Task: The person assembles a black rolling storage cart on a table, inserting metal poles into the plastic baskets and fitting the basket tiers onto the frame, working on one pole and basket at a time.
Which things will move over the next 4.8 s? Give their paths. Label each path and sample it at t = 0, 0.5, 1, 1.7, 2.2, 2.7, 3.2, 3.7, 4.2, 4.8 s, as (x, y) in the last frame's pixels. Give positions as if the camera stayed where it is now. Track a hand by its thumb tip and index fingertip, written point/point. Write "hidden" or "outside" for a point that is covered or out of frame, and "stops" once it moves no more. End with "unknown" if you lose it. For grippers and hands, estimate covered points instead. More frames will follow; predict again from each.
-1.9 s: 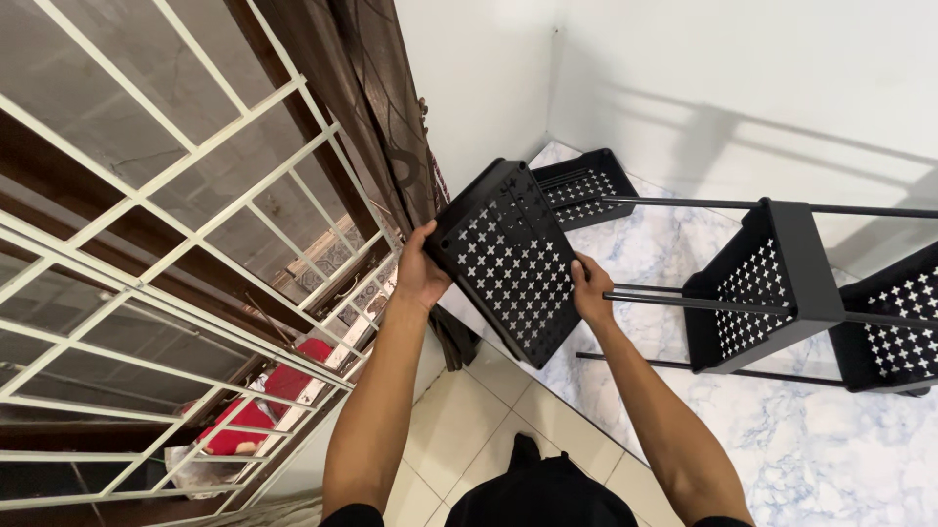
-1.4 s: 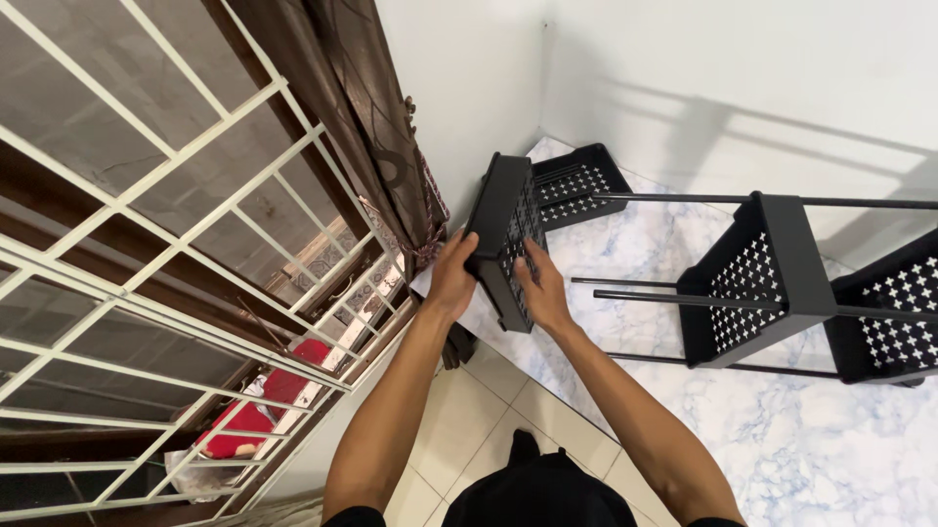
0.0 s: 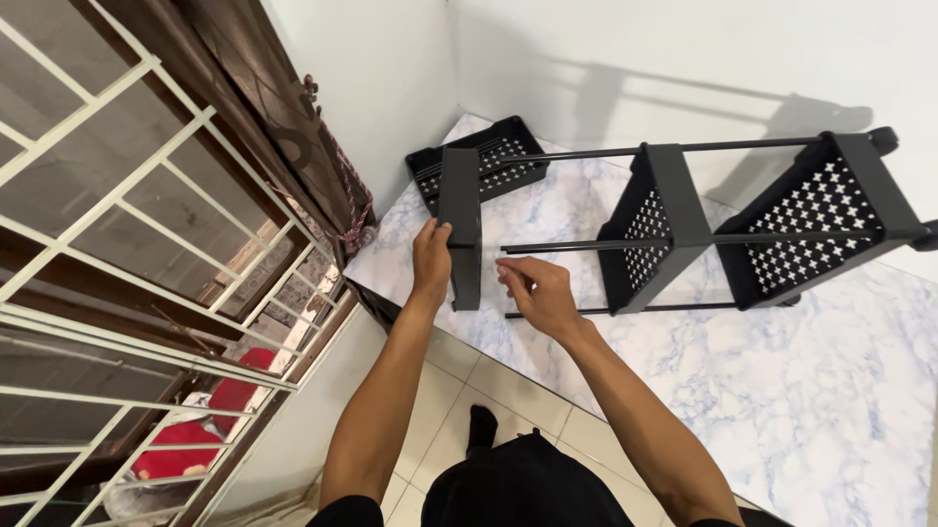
black perforated plastic basket: (462, 227) (470, 221) (476, 218) (485, 206) (484, 201) (486, 201) (491, 218) stops
black wheeled cart frame with baskets and poles: (660, 230) (654, 224) (658, 219) (661, 206) (659, 201) (656, 200) (669, 215) (664, 200) (664, 210) (669, 210)
left hand: (446, 223)/(454, 224) (455, 213)/(463, 233) (455, 208)/(465, 232) (458, 196)/(472, 215) (460, 192)/(473, 211) (461, 193)/(474, 203) (472, 199)/(474, 211) (471, 181)/(475, 190) (475, 146)/(460, 146) (483, 148)/(472, 135)
right hand: (501, 269)/(498, 261) (516, 250)/(504, 235) (513, 239)/(501, 226) (508, 228)/(499, 218) (507, 222)/(500, 213) (503, 224)/(498, 212) (519, 215)/(518, 207) (507, 230)/(508, 227) (526, 141)/(525, 135) (520, 142)/(515, 138)

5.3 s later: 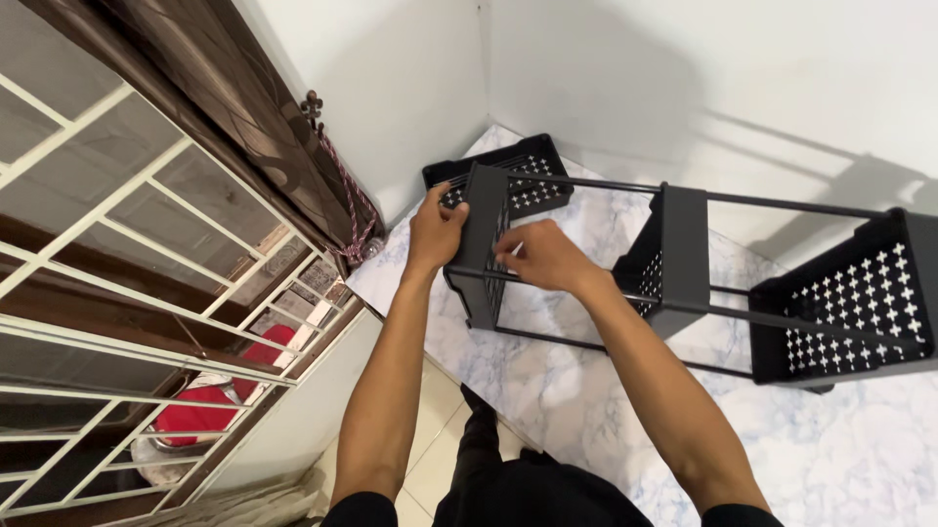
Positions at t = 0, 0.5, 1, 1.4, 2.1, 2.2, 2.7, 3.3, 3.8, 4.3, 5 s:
black wheeled cart frame with baskets and poles: (671, 271) (663, 270) (669, 270) (672, 265) (670, 268) (666, 271) (661, 265) (663, 272) (657, 259) (655, 257) (643, 283)
left hand: (465, 205)/(448, 184) (456, 212)/(452, 204) (467, 208)/(455, 198) (479, 176)/(464, 156) (482, 186)/(463, 155) (476, 200)/(456, 170) (453, 199)/(443, 188) (451, 201)/(440, 189) (457, 277)/(455, 271) (458, 281)/(462, 280) (454, 264)/(447, 237)
right hand: (502, 257)/(500, 251) (488, 276)/(484, 261) (493, 253)/(494, 246) (524, 175)/(526, 163) (521, 181)/(516, 167) (511, 193)/(512, 185) (490, 270)/(484, 256) (490, 269)/(486, 251) (604, 307)/(676, 305) (620, 293)/(667, 290) (621, 273)/(669, 274)

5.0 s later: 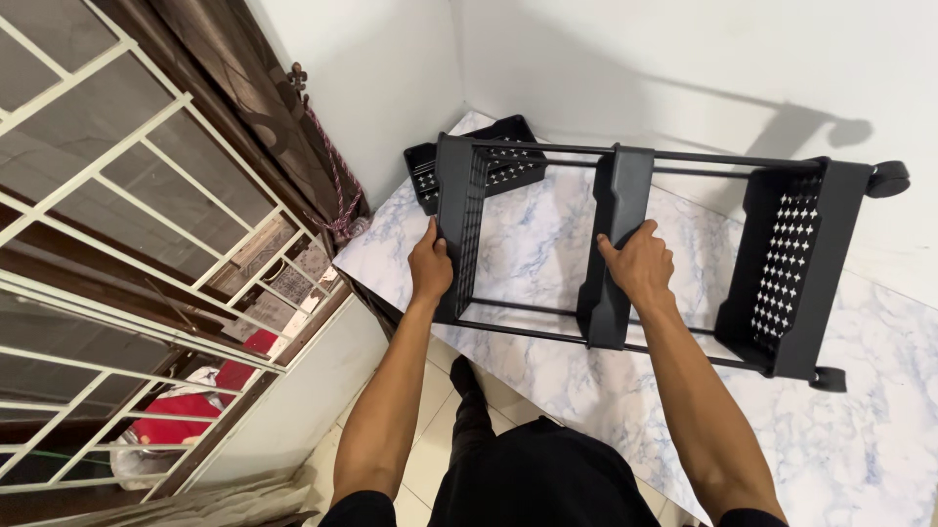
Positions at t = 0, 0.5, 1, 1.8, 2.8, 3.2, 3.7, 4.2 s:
left hand: (440, 241)/(432, 216) (450, 235)/(450, 210) (454, 228)/(454, 207) (443, 257)/(439, 244) (433, 270)/(443, 290) stops
right hand: (598, 241)/(643, 239) (605, 238)/(647, 238) (602, 232)/(635, 242) (570, 234)/(587, 214) (467, 311)/(462, 301) stops

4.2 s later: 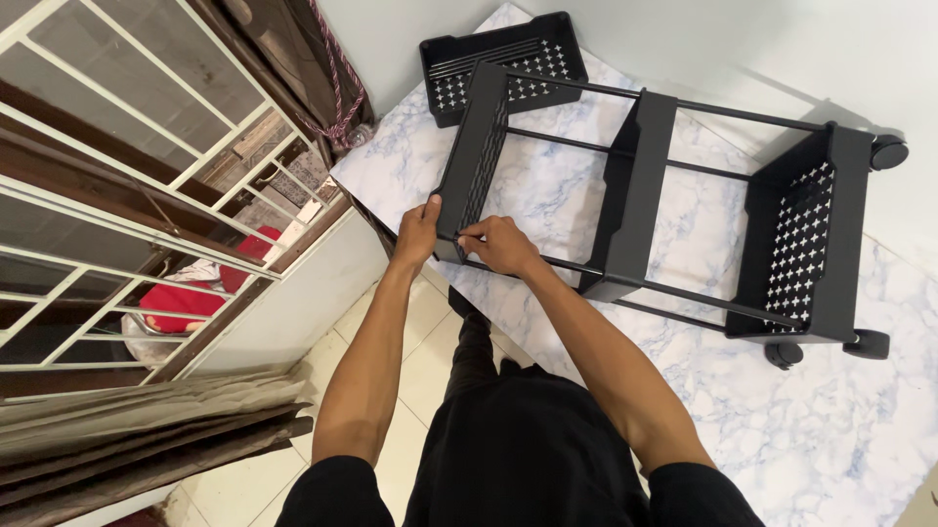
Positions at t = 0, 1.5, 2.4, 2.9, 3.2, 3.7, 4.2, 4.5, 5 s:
black perforated plastic basket: (473, 161) (467, 167) (471, 161) (466, 161) (463, 157) (458, 149) (453, 154) (450, 141) (451, 123)
black wheeled cart frame with baskets and poles: (630, 196) (627, 198) (630, 195) (628, 195) (629, 194) (645, 190) (664, 198) (662, 175) (657, 153)
left hand: (437, 196)/(444, 219) (437, 186)/(447, 194) (436, 181)/(445, 197) (419, 184)/(437, 189) (404, 203)/(436, 207) (419, 193)/(423, 185) (428, 158)/(404, 104) (431, 127)/(409, 81) (438, 86)/(417, 44)
right hand: (464, 241)/(460, 238) (463, 245)/(466, 249) (467, 244)/(468, 246) (470, 249)/(482, 245) (475, 247)/(484, 237) (478, 165)/(492, 170) (495, 97)/(512, 101) (510, 95)/(521, 60) (469, 172)/(456, 160)

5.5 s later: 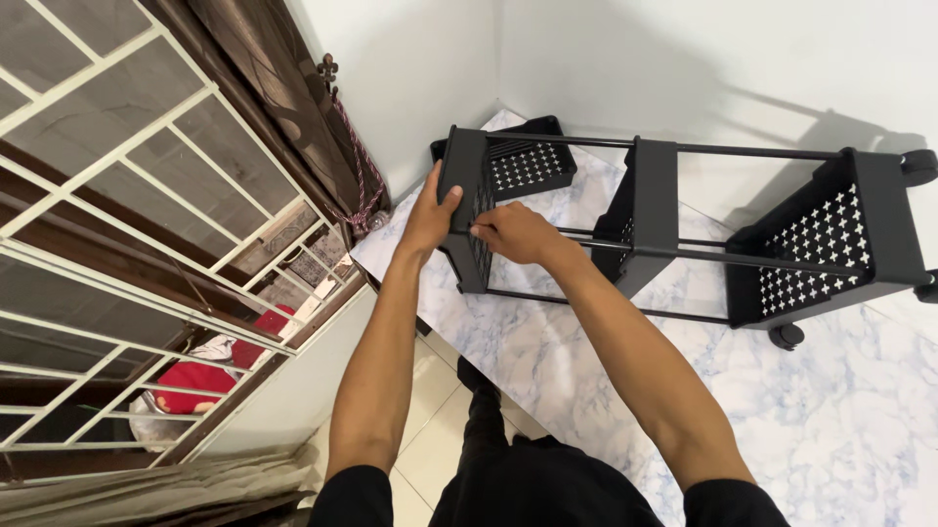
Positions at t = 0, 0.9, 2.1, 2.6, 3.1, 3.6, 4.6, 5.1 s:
black perforated plastic basket: (469, 208) (471, 211) (464, 203) (452, 238) (463, 234) (486, 244) (589, 257) (584, 255)
black wheeled cart frame with baskets and poles: (645, 222) (648, 224) (637, 209) (633, 236) (648, 238) (678, 259) (803, 292) (797, 288)
left hand: (460, 187)/(442, 158) (470, 189)/(447, 159) (446, 180)/(454, 180) (448, 178)/(431, 156) (464, 178)/(442, 156) (493, 187)/(471, 162) (592, 188)/(577, 165) (588, 188)/(573, 164)
right hand: (474, 229)/(479, 233) (481, 231)/(490, 239) (478, 219)/(480, 219) (477, 247)/(482, 245) (489, 166)/(481, 158) (521, 177)/(514, 172) (636, 188)/(622, 182) (625, 186)/(621, 181)

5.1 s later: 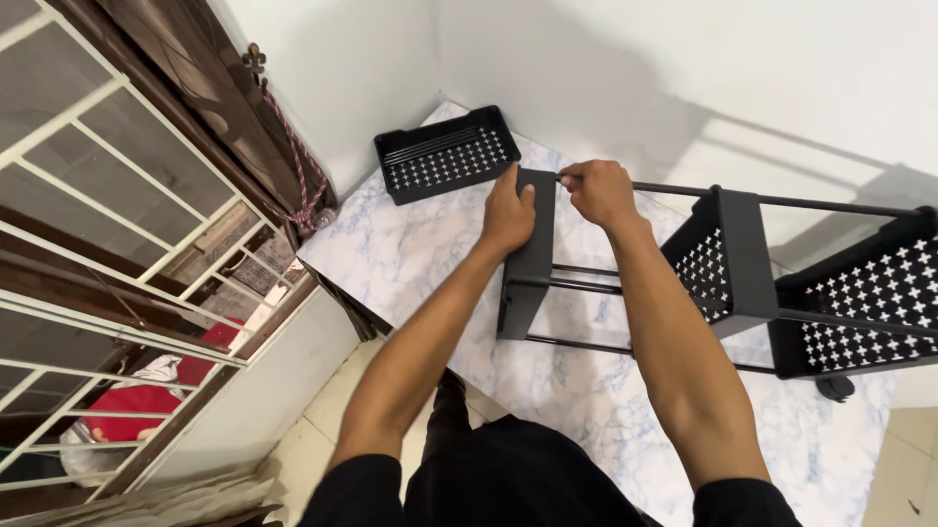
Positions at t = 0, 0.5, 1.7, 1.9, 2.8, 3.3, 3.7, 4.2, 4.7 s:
black perforated plastic basket: (528, 252) (516, 236) (512, 257) stops
black wheeled cart frame with baskets and poles: (725, 274) (712, 264) (671, 289) stops
black perforated plastic basket: (447, 154) (447, 154) (447, 154) (447, 154) (447, 154) (450, 173) (440, 181) (431, 199) (441, 205)
black metal pole: hidden hidden hidden hidden (400, 129) (400, 129) (400, 129) (399, 158) (410, 179)
left hand: (528, 185)/(513, 161) (511, 187)/(504, 168) (442, 207)/(451, 207) (405, 226)/(412, 226) (374, 215)/(380, 215) (376, 217)/(391, 207) (387, 222)/(390, 222) (395, 237)/(397, 236) (404, 228)/(401, 223)
right hand: (563, 183)/(560, 178) (547, 265)/(543, 260) (503, 204)/(520, 203) (437, 229)/(453, 222) (409, 226)/(408, 203) (417, 229)/(424, 233) (429, 248)/(437, 246) (437, 268)/(445, 266) (449, 249)/(456, 239)

